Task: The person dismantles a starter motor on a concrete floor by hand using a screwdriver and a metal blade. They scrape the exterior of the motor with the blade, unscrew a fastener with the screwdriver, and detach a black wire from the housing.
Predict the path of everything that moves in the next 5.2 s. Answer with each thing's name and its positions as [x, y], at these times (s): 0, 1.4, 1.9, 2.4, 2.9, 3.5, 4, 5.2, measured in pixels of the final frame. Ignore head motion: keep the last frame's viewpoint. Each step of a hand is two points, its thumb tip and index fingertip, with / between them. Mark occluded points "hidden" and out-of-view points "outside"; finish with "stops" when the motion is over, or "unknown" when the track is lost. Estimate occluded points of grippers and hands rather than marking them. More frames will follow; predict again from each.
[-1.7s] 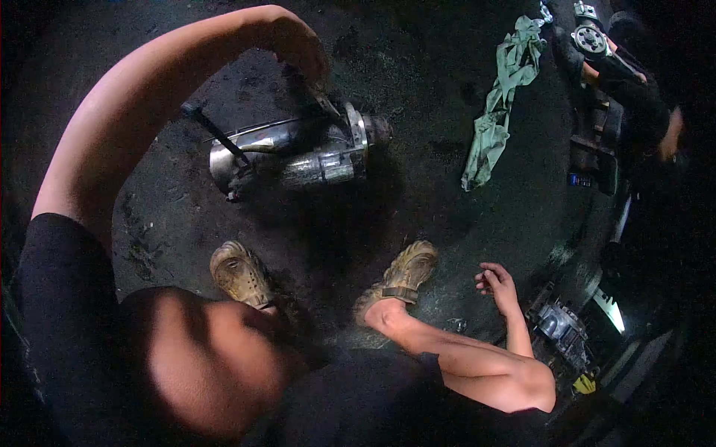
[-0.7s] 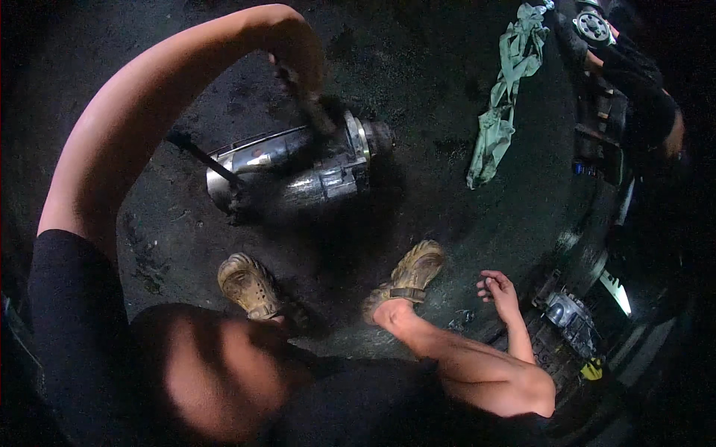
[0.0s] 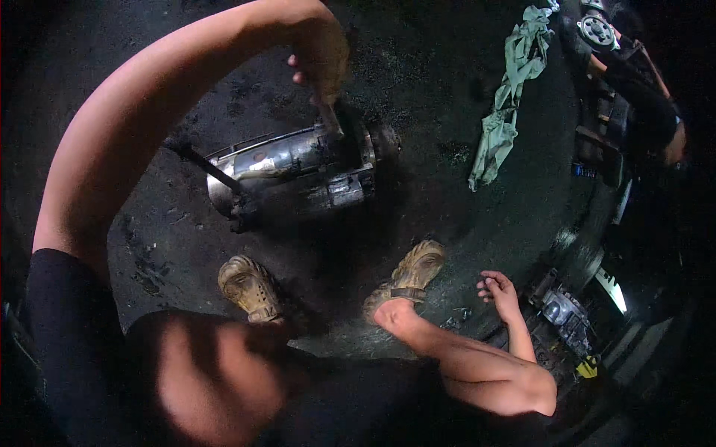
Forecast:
flat metal blade: [326, 112] [319, 51] [284, 99] [399, 67] [324, 21] [323, 34] [419, 104] [360, 130]
left hand: [339, 110]/[328, 93] [281, 32]/[301, 15] [296, 180]/[280, 104] [261, 271]/[276, 240] [254, 270]/[263, 241] [263, 278]/[273, 252] [255, 292]/[259, 270] [261, 279]/[263, 257]
right hand: [488, 279]/[482, 274] [531, 240]/[527, 235] [286, 118]/[262, 108] [410, 120]/[414, 113] [347, 43]/[362, 45] [336, 45]/[349, 48] [459, 128]/[438, 97] [387, 141]/[383, 111]

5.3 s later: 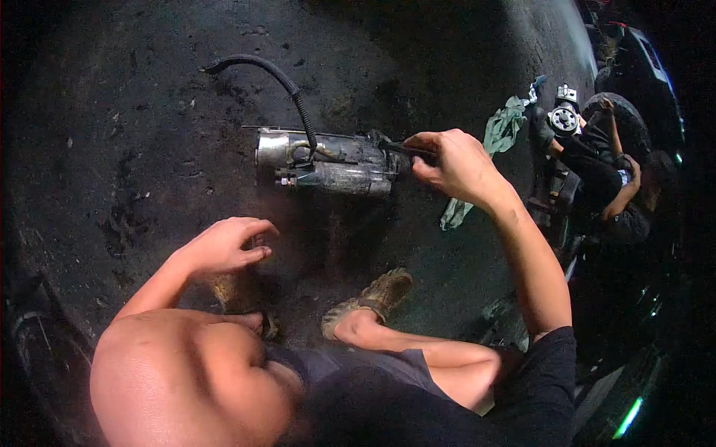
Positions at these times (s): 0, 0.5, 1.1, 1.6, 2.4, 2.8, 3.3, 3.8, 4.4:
flat metal blade: [405, 150] [397, 163] [393, 160] [396, 155] [394, 154] [397, 150] [396, 147] [388, 146] [395, 149]
right hand: [419, 158]/[415, 141] [412, 183]/[413, 168] [407, 177]/[409, 161] [413, 166]/[415, 158] [414, 160]/[414, 152] [418, 155]/[417, 146] [420, 151]/[418, 142] [413, 154]/[409, 142] [419, 179]/[406, 157]

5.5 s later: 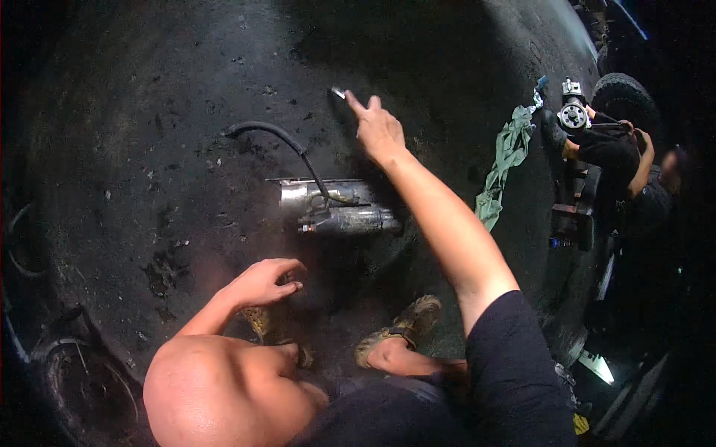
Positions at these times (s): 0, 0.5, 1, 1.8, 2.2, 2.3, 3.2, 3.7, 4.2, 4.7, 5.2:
flat metal blade: [342, 96] [342, 114] [359, 137] [356, 109] [379, 137] [393, 119] [383, 92] [270, 130] [293, 181] [306, 194] [309, 178]
left hand: [298, 288]/[301, 272] [295, 284]/[298, 269] [293, 286]/[295, 270] [294, 287]/[296, 272] [292, 287]/[295, 271] [290, 285]/[294, 269] [288, 290]/[288, 279] [267, 180]/[272, 177] [281, 212]/[275, 215] [290, 226]/[279, 220] [284, 220]/[273, 206]
right hand: [363, 122]/[345, 97] [370, 140]/[347, 112] [372, 142]/[364, 134] [369, 130]/[356, 108] [393, 146]/[389, 131] [398, 141]/[398, 132] [392, 122]/[390, 155] [272, 210]/[267, 206] [329, 151]/[322, 160] [341, 157]/[343, 180] [347, 160]/[334, 164]

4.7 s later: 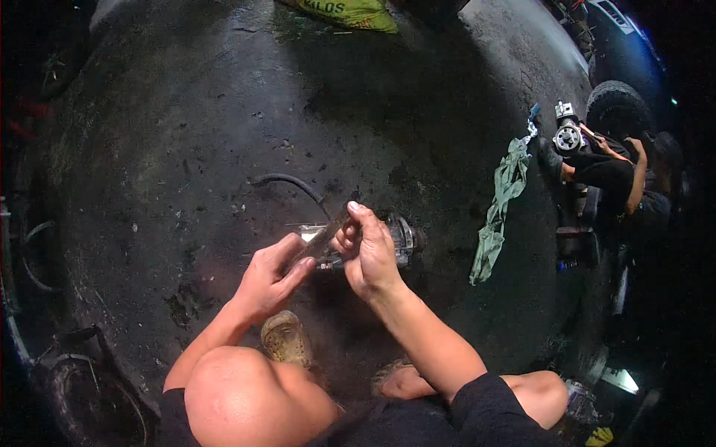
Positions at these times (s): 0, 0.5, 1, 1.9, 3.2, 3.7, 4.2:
flat metal blade: [326, 235] [328, 221] [333, 241] [344, 242] [214, 200] stops
left hand: [312, 261]/[302, 256] [307, 257]/[297, 244] [293, 273]/[297, 251] [281, 268]/[285, 247] [207, 220]/[212, 198] [210, 217]/[215, 196] [210, 214]/[216, 193]
right hand: [354, 203]/[356, 223] [359, 206]/[348, 209] [376, 217]/[357, 228] [379, 240]/[352, 231] [358, 221]/[350, 219] [345, 219]/[337, 219] [340, 220]/[331, 221]

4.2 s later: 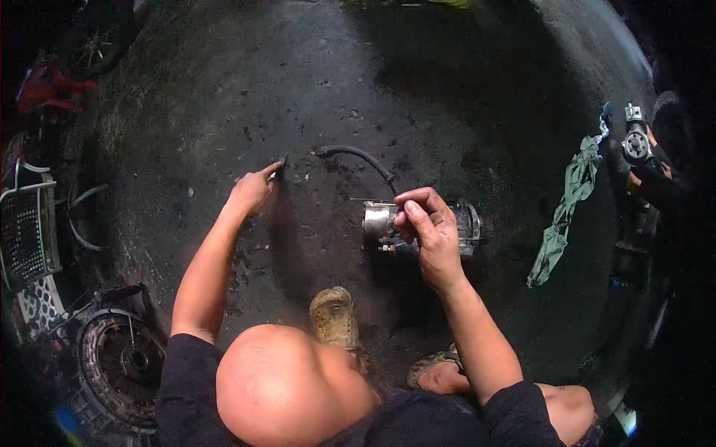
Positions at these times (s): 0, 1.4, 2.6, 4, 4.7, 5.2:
left hand: [271, 182]/[279, 161] [263, 170]/[272, 161] [269, 169]/[275, 158] [256, 176]/[268, 159] [271, 164]/[263, 164] [261, 159]/[256, 162]
right hand: [410, 202]/[400, 202] [325, 259]/[321, 255] [339, 251]/[335, 247] [328, 264]/[324, 258] [305, 251]/[302, 246] [294, 247]/[296, 242]

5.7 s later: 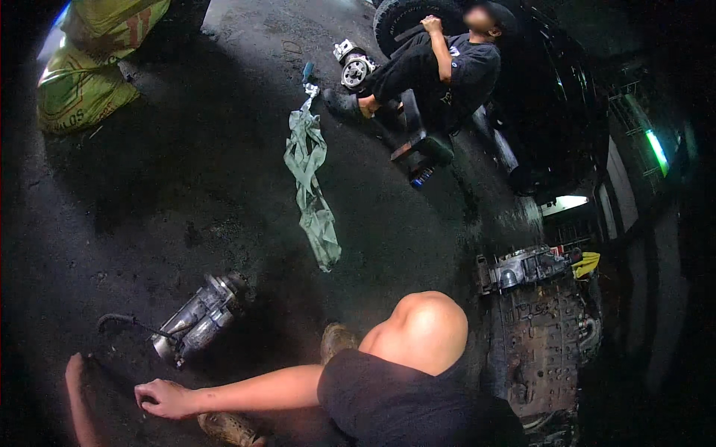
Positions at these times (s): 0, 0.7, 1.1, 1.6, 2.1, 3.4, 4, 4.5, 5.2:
flat metal blade: hidden hidden hidden hidden hidden [73, 345] [117, 278] [230, 184] [282, 245]
left hand: [87, 357]/[87, 360] [86, 357]/[86, 359] [87, 362]/[87, 363] [91, 370]/[90, 369] [91, 367]/[90, 366] [79, 368]/[74, 358] [109, 302]/[107, 312] [239, 235]/[235, 229] [178, 414]/[172, 415]
right hand: [144, 407]/[142, 402] [148, 403]/[147, 399] [150, 402]/[149, 399] [151, 403]/[150, 399] [155, 406]/[154, 400] [412, 326]/[413, 319] [351, 173]/[348, 163] [258, 270]/[237, 255] [296, 253]/[295, 247]

